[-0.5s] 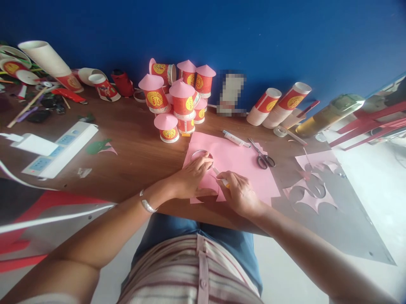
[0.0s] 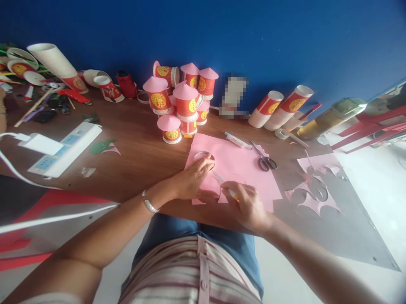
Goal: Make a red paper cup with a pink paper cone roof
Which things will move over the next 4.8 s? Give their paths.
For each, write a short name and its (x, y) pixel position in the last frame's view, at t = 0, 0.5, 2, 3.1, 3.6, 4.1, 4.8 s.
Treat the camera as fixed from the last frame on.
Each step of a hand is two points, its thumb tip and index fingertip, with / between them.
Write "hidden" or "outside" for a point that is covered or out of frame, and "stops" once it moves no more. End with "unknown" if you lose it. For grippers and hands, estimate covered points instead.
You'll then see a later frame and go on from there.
white pen: (226, 186) (216, 144) (175, 158) (195, 180) (180, 178) (175, 163) (181, 154)
left hand: (219, 200)/(220, 170) (216, 198)/(221, 168) (184, 158)/(183, 158) (196, 181)/(200, 179) (182, 178)/(186, 175) (178, 163)/(180, 162) (187, 155)/(188, 155)
right hand: (226, 191)/(221, 190) (214, 169)/(208, 149) (210, 170)/(204, 142) (211, 170)/(202, 151) stops

